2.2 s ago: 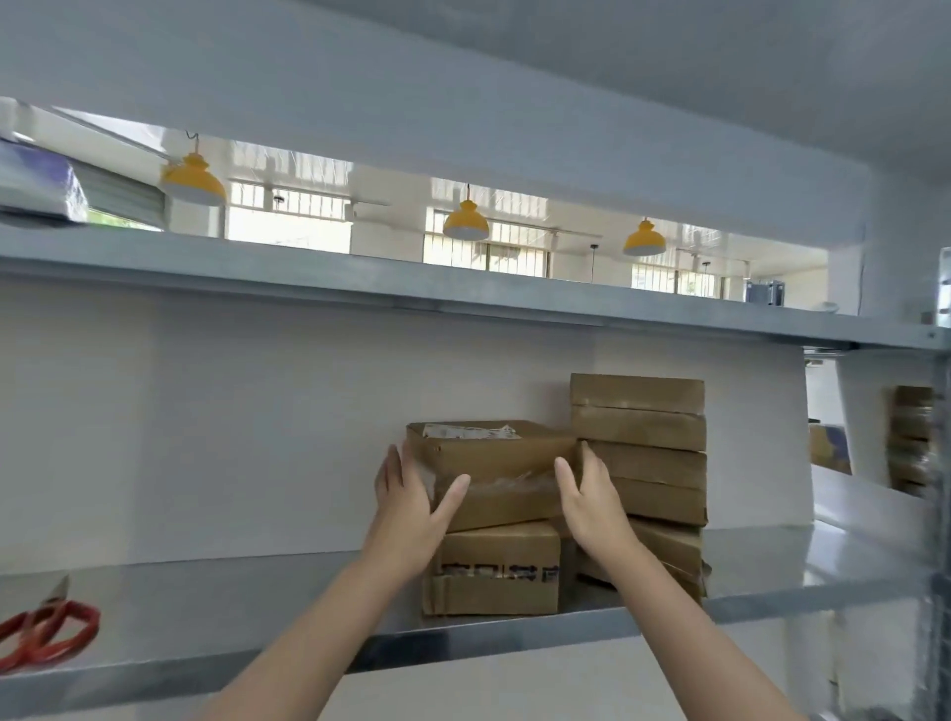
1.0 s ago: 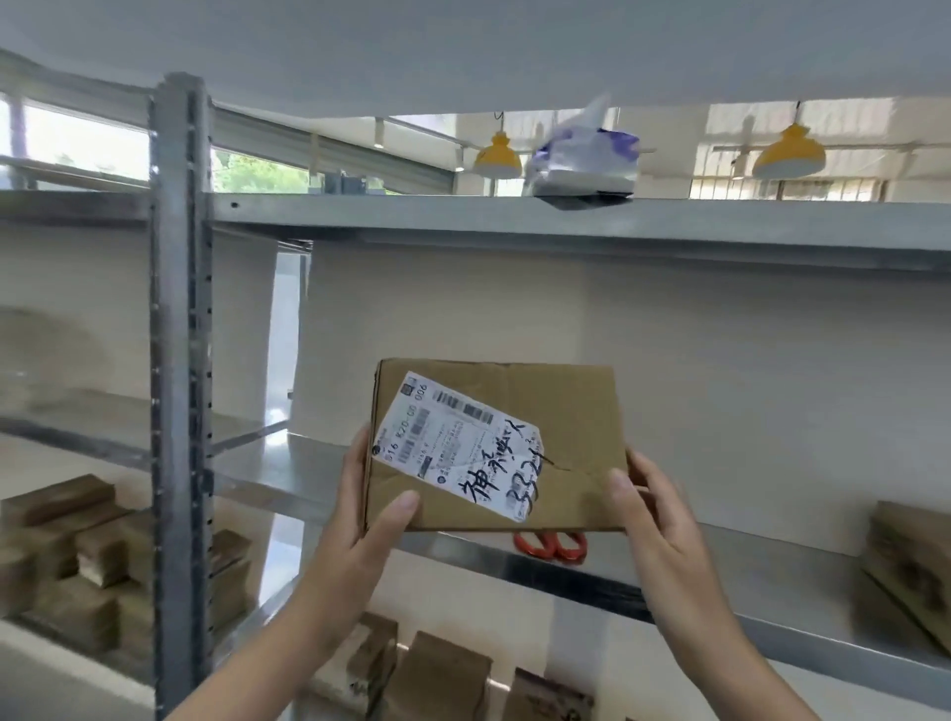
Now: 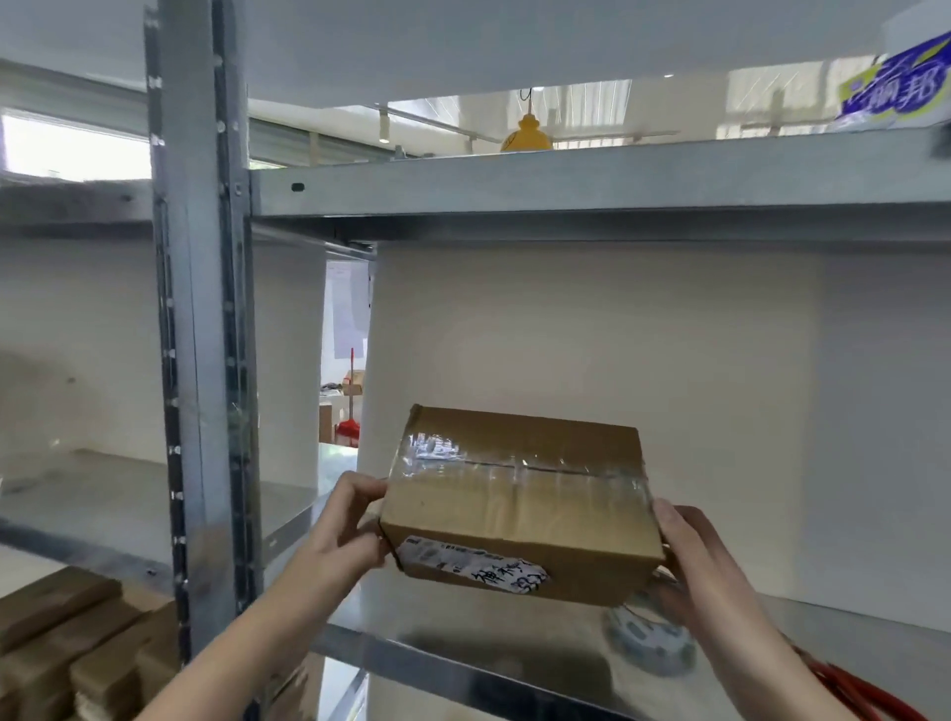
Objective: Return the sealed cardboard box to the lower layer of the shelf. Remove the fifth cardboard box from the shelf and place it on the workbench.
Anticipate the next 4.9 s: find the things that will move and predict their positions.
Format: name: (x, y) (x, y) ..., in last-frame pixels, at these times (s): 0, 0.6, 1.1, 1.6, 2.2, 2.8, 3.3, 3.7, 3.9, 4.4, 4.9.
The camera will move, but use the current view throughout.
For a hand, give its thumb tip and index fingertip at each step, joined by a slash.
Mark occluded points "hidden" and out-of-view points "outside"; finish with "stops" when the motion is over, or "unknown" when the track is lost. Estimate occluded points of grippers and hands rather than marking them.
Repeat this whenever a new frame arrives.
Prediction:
cardboard box with white shipping label: (520, 505) (449, 540) (441, 542) (450, 545) (479, 557) (479, 557) (479, 557) (479, 557) (479, 557) (496, 555) (466, 551)
roll of clear tape: (651, 636) (651, 636) (651, 636) (636, 600) (569, 493) (544, 479) (570, 458) (659, 518) (660, 532) (659, 545) (645, 557)
left hand: (407, 550)/(397, 511) (374, 491)/(392, 455) (397, 485)/(398, 473) (398, 481)/(404, 476) (522, 465)/(533, 421) (514, 443)/(504, 442) (449, 408)/(435, 420) (385, 453)/(381, 468) (382, 465)/(381, 478) (424, 514)/(413, 516) (541, 513)/(544, 471)
right hand: (652, 501)/(630, 516) (504, 624)/(539, 511) (595, 569)/(618, 522) (595, 587)/(593, 587) (516, 437)/(504, 453) (500, 510)/(492, 436) (571, 395)/(595, 462) (609, 464)/(678, 486) (611, 484)/(677, 496) (618, 494)/(676, 509) (612, 501)/(671, 533)

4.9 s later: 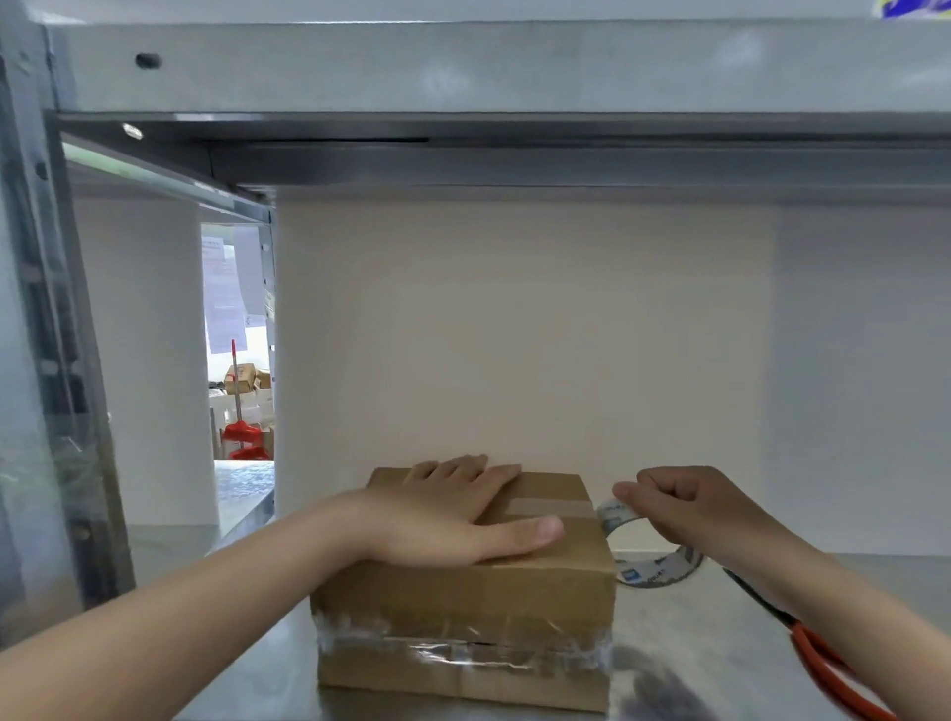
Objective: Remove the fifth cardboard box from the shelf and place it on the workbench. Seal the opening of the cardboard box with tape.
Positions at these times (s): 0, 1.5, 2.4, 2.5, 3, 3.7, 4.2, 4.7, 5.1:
cardboard box with white shipping label: (467, 592) (524, 545) (557, 592) (550, 594) (547, 597) (502, 581) (541, 539) (530, 539) (486, 524)
roll of clear tape: (648, 544) (658, 468) (512, 438) (555, 437) (717, 500) (694, 545) (559, 332) (672, 473) (618, 439)
left hand: (553, 523)/(528, 465) (495, 522)/(449, 363) (447, 564)/(424, 434) (440, 605)/(422, 455) (439, 631)/(432, 478) (640, 587)/(625, 470) (519, 451)/(501, 404) (487, 471)/(481, 393) (515, 465)/(544, 376)
right hand: (613, 490)/(682, 516) (597, 419)/(668, 427) (537, 368)/(555, 436) (545, 366)/(584, 418) (651, 478)/(727, 472) (673, 459)/(691, 525) (603, 283)/(605, 349) (625, 405)/(672, 446) (591, 373)/(624, 411)

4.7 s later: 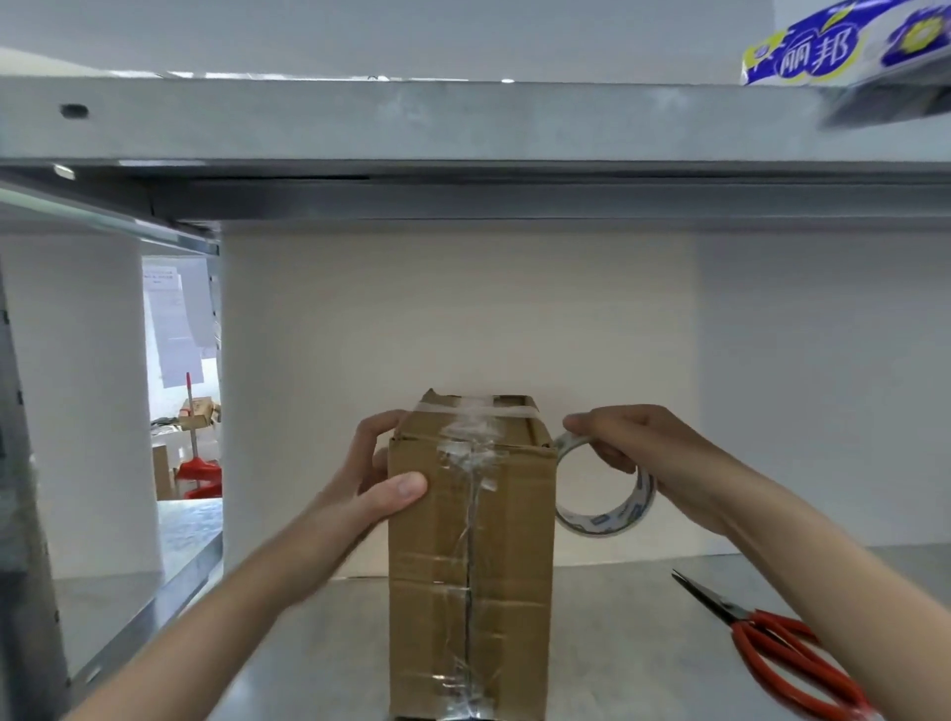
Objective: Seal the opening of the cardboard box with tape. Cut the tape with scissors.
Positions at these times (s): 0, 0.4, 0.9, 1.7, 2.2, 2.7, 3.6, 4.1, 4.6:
cardboard box with white shipping label: (471, 557) (432, 546) (421, 587) (404, 614) (407, 611) (410, 611) stops
roll of clear tape: (602, 483) (555, 454) (412, 432) (506, 460) (584, 550) (631, 568) (607, 607) stops
red-handled scissors: (780, 648) (780, 648) (780, 648) (780, 648) (780, 648) (780, 648) (783, 654) (705, 642) (609, 627)
left hand: (423, 492)/(426, 416) (455, 485)/(488, 397) (345, 606)/(340, 472) (363, 594)/(343, 481) (375, 613)/(384, 500) (536, 580)/(545, 487) (536, 587)/(554, 491) stops
right hand: (563, 421)/(605, 458) (529, 392)/(563, 427) (445, 376)/(454, 439) (451, 405)/(505, 440) (535, 512)/(593, 515) (613, 507)/(660, 553) (755, 643)/(792, 641) unknown

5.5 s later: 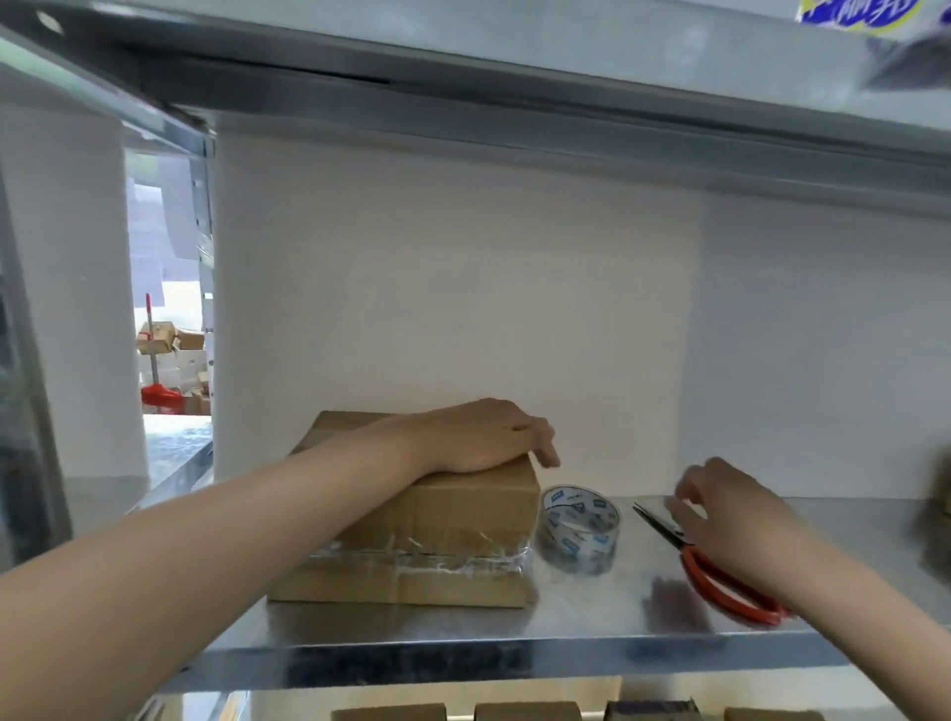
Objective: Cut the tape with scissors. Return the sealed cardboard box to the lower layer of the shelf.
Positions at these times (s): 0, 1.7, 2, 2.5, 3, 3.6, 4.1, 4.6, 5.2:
cardboard box with white shipping label: (413, 517) outside hidden outside outside outside stops
small cardboard box with yellowish tape: (773, 715) (773, 715) (773, 715) (773, 715) outside outside stops
left hand: (554, 428)/(563, 466) outside outside outside outside outside/(930, 685) outside outside outside
right hand: (660, 496)/(676, 504) outside outside outside outside outside outside outside outside

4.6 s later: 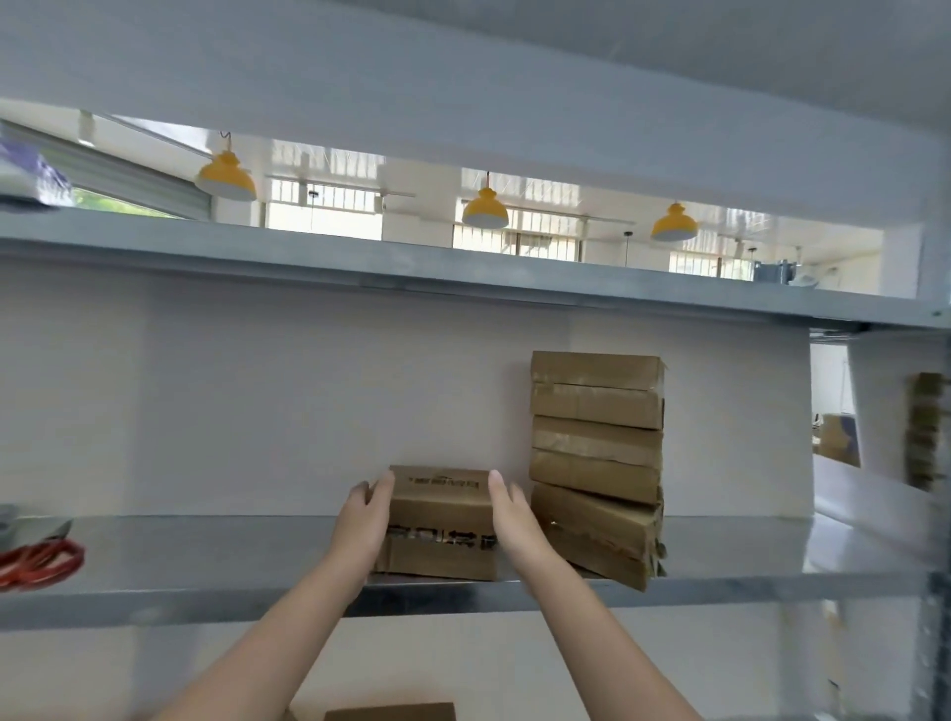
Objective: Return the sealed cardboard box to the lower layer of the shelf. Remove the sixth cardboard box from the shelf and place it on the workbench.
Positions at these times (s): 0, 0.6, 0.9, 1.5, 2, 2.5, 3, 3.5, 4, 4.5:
cardboard box with black printed characters: (438, 522) (266, 489) outside outside outside outside outside outside stops
roll of clear tape: (7, 525) (7, 525) (7, 525) (7, 525) (7, 525) outside outside outside outside outside
left hand: (385, 468)/(372, 480) (156, 498)/(178, 478) outside outside outside outside outside outside outside outside
right hand: (496, 467)/(501, 477) (319, 483)/(344, 448) outside/(19, 459) outside outside outside outside outside outside outside

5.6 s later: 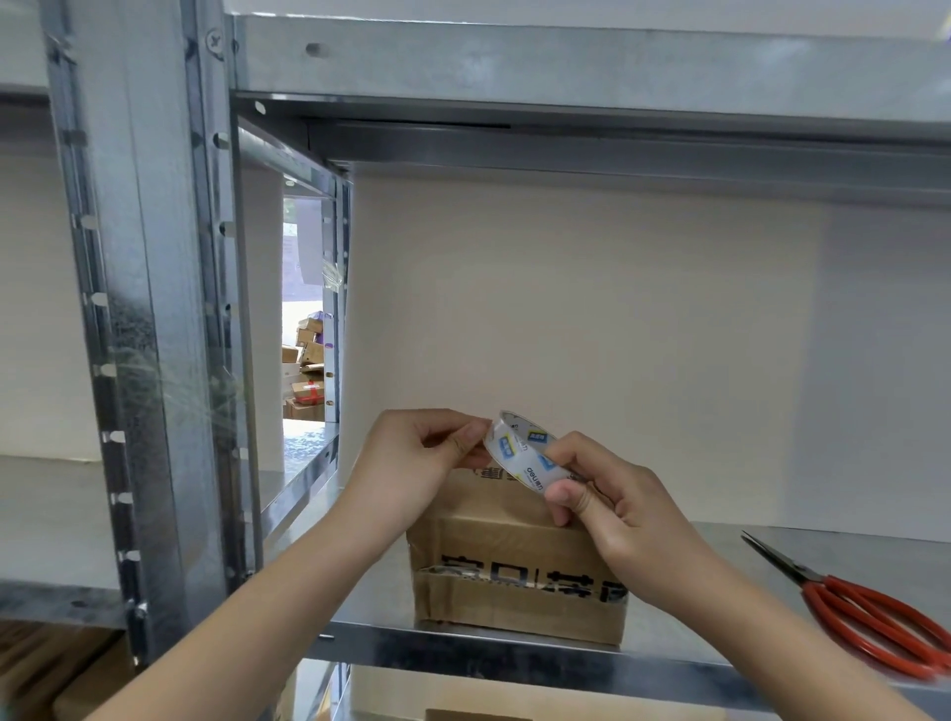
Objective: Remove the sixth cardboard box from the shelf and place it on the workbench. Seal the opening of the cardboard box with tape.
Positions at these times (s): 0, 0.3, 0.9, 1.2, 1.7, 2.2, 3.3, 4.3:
cardboard box with black printed characters: (517, 557) (517, 557) (517, 557) (517, 557) (517, 557) (517, 557) (518, 550) (555, 543)
roll of clear tape: (529, 453) (528, 457) (535, 433) (563, 427) (632, 433) (704, 479) (647, 527) (684, 507)
left hand: (477, 428)/(492, 427) (473, 438)/(480, 431) (484, 390)/(486, 422) (514, 391)/(493, 396) (437, 372)/(436, 395) (377, 419)/(378, 438) (422, 505)/(423, 491) (636, 560)/(664, 429)
right hand: (548, 482)/(549, 499) (548, 481)/(545, 495) (560, 458)/(563, 474) (565, 442)/(573, 462) (636, 366)/(672, 428) (657, 444)/(716, 454) (625, 506)/(658, 518) (659, 447)/(656, 471)

